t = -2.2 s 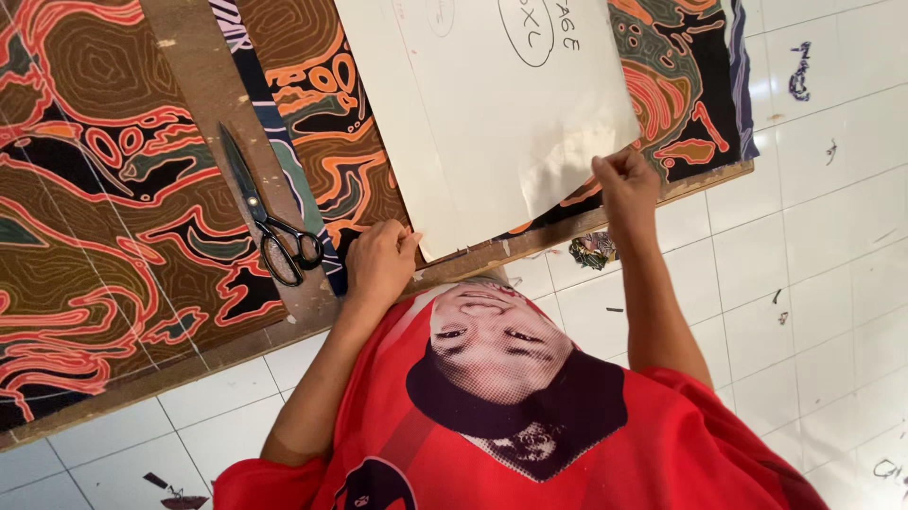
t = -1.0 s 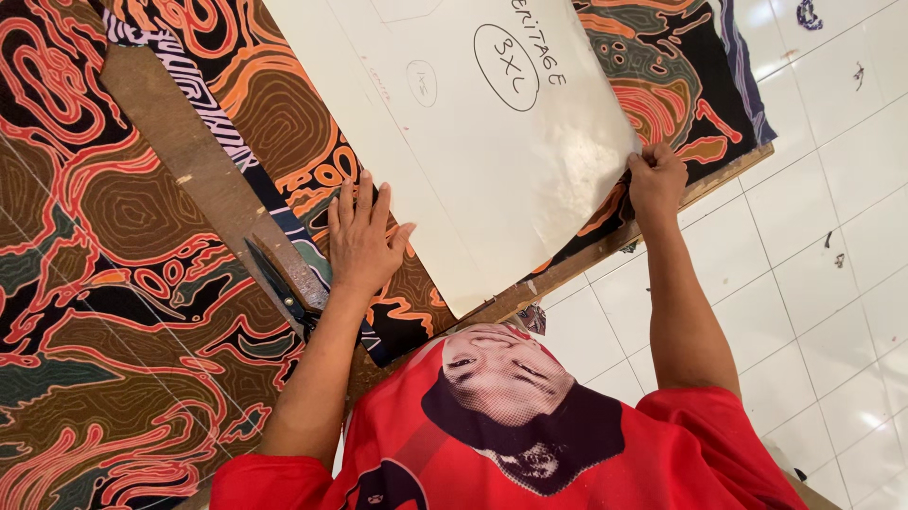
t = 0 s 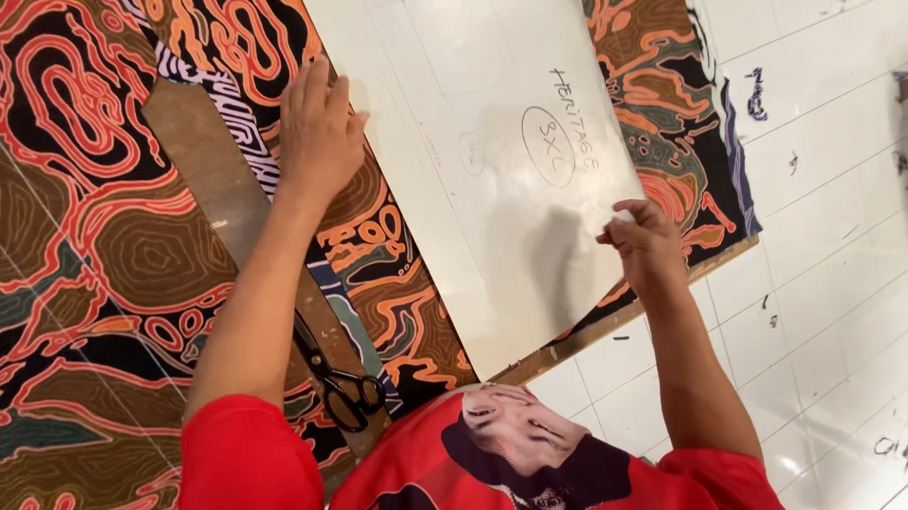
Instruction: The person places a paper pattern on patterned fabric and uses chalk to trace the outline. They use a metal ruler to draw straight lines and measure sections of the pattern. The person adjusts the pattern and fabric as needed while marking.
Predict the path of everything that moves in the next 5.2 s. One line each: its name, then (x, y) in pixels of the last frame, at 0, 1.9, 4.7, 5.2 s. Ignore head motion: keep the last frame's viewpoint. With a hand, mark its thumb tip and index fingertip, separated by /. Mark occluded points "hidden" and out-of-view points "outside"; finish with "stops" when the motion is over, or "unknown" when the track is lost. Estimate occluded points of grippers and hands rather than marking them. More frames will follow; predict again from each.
white tailor's chalk: (621, 217) hidden (447, 305) (476, 365)
left hand: (365, 117)/(343, 80) (325, 20)/outside unknown

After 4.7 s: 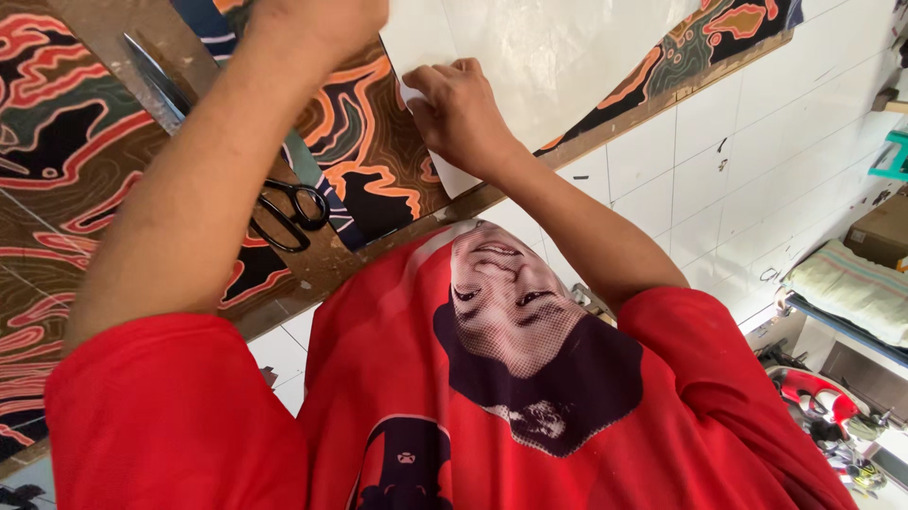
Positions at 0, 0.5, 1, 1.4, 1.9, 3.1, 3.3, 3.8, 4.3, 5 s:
white tailor's chalk: (410, 92) (447, 179) (542, 204) (592, 183) (592, 158) (583, 112) (580, 111) (583, 116) (472, 203) (491, 203)
right hand: (416, 102)/(410, 85) (451, 188)/(443, 173) (542, 206)/(543, 185) (590, 186)/(593, 168) (594, 160)/(594, 151) (578, 130)/(582, 104) (576, 129)/(580, 102) (578, 129)/(579, 107) (493, 195)/(475, 199) (513, 201)/(495, 204)

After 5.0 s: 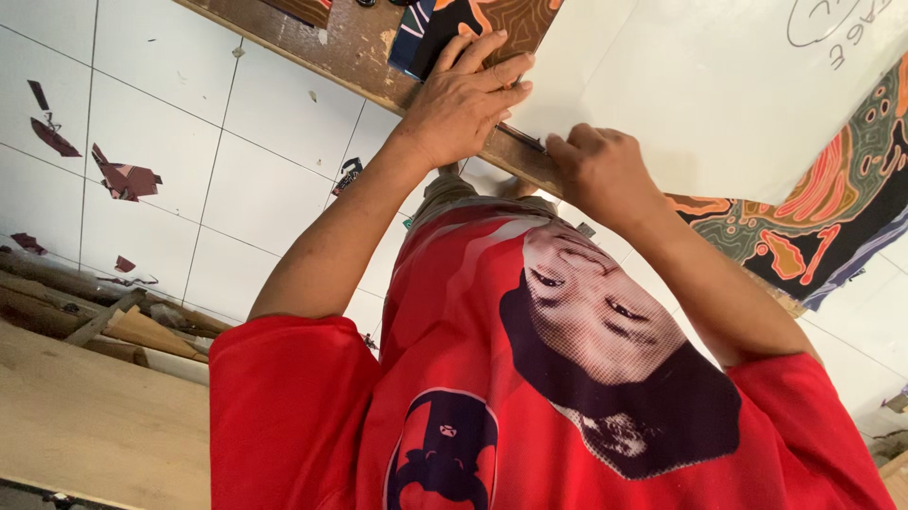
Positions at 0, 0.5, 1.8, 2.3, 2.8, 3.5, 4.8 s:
white tailor's chalk: (545, 143) (625, 155) (519, 120) (597, 166) (647, 177) (713, 193) outside
left hand: (512, 113)/(529, 90) (510, 121)/(529, 93) (513, 111)/(529, 99) (512, 111)/(527, 99) (574, 142)/(590, 121) (574, 155)/(602, 140) (776, 182)/(786, 182)
right hand: (559, 163)/(548, 144) (629, 173)/(637, 147) (532, 140)/(526, 119) (616, 177)/(607, 158) (629, 185)/(628, 172) (728, 211)/(721, 196) (905, 222)/outside

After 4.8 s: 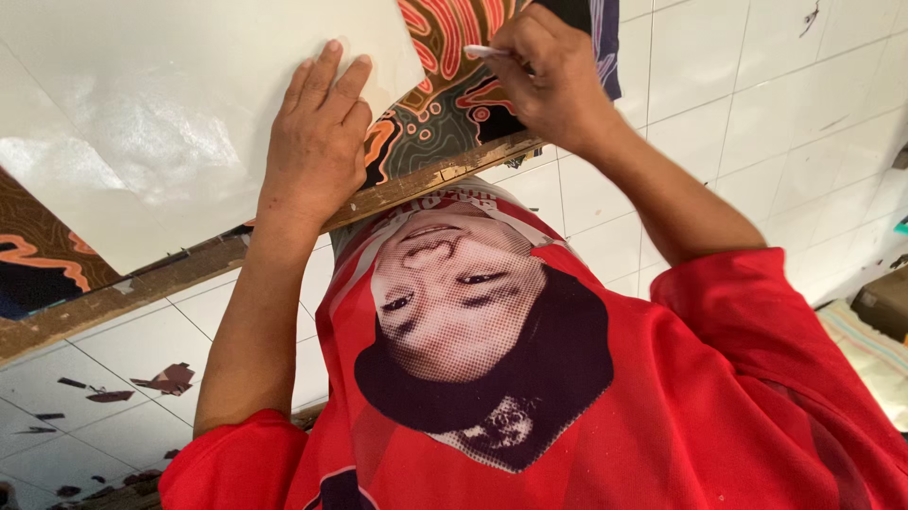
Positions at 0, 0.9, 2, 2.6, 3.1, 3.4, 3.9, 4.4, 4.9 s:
white tailor's chalk: (484, 52) (431, 90) (384, 49) outside outside outside outside outside outside
left hand: (357, 126)/(358, 122) (394, 136)/(409, 111) outside outside outside outside outside outside outside
right hand: (485, 59)/(491, 53) (435, 105)/(431, 85) (385, 53)/(395, 59) outside outside outside outside outside outside

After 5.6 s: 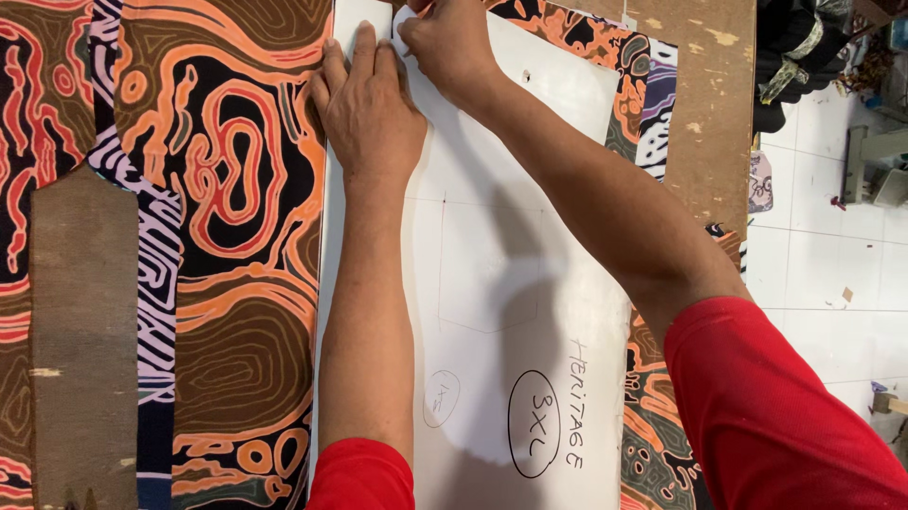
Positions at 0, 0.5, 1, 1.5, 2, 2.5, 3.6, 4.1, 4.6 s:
white tailor's chalk: (403, 28) (380, 7) outside outside (431, 10) (447, 20) hidden outside (551, 33)
left hand: (396, 78)/(386, 49) (392, 88)/(390, 66) (394, 94)/(374, 28) (393, 92)/(375, 32) (393, 95)/(387, 56) (404, 88)/(418, 59) (439, 78)/(462, 44) (463, 86)/(468, 53) (546, 118)/(504, 49)
right hand: (405, 25)/(410, 13) outside/(408, 18) outside (440, 11)/outside (411, 33)/(400, 21) (456, 10)/(436, 15) (469, 11)/(449, 8) (498, 3)/outside unknown

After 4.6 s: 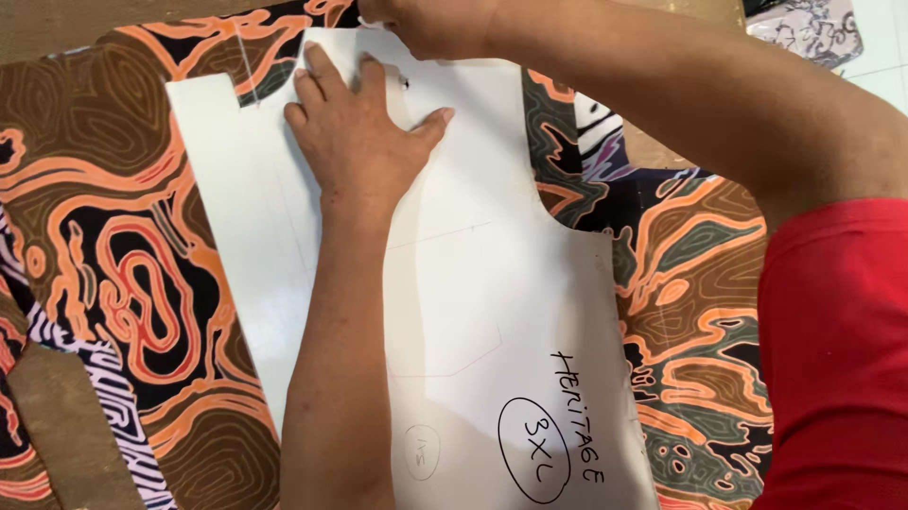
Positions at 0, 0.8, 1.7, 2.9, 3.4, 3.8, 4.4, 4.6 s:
white tailor's chalk: (407, 21) (554, 37) (574, 34) (535, 152) (555, 161) (543, 196) (570, 195) (580, 194)
left hand: (443, 117)/(367, 60) (447, 134)/(495, 70) (474, 115)/(505, 61) (491, 122)/(502, 53) (525, 233)/(520, 206) (555, 251)/(534, 222) stops

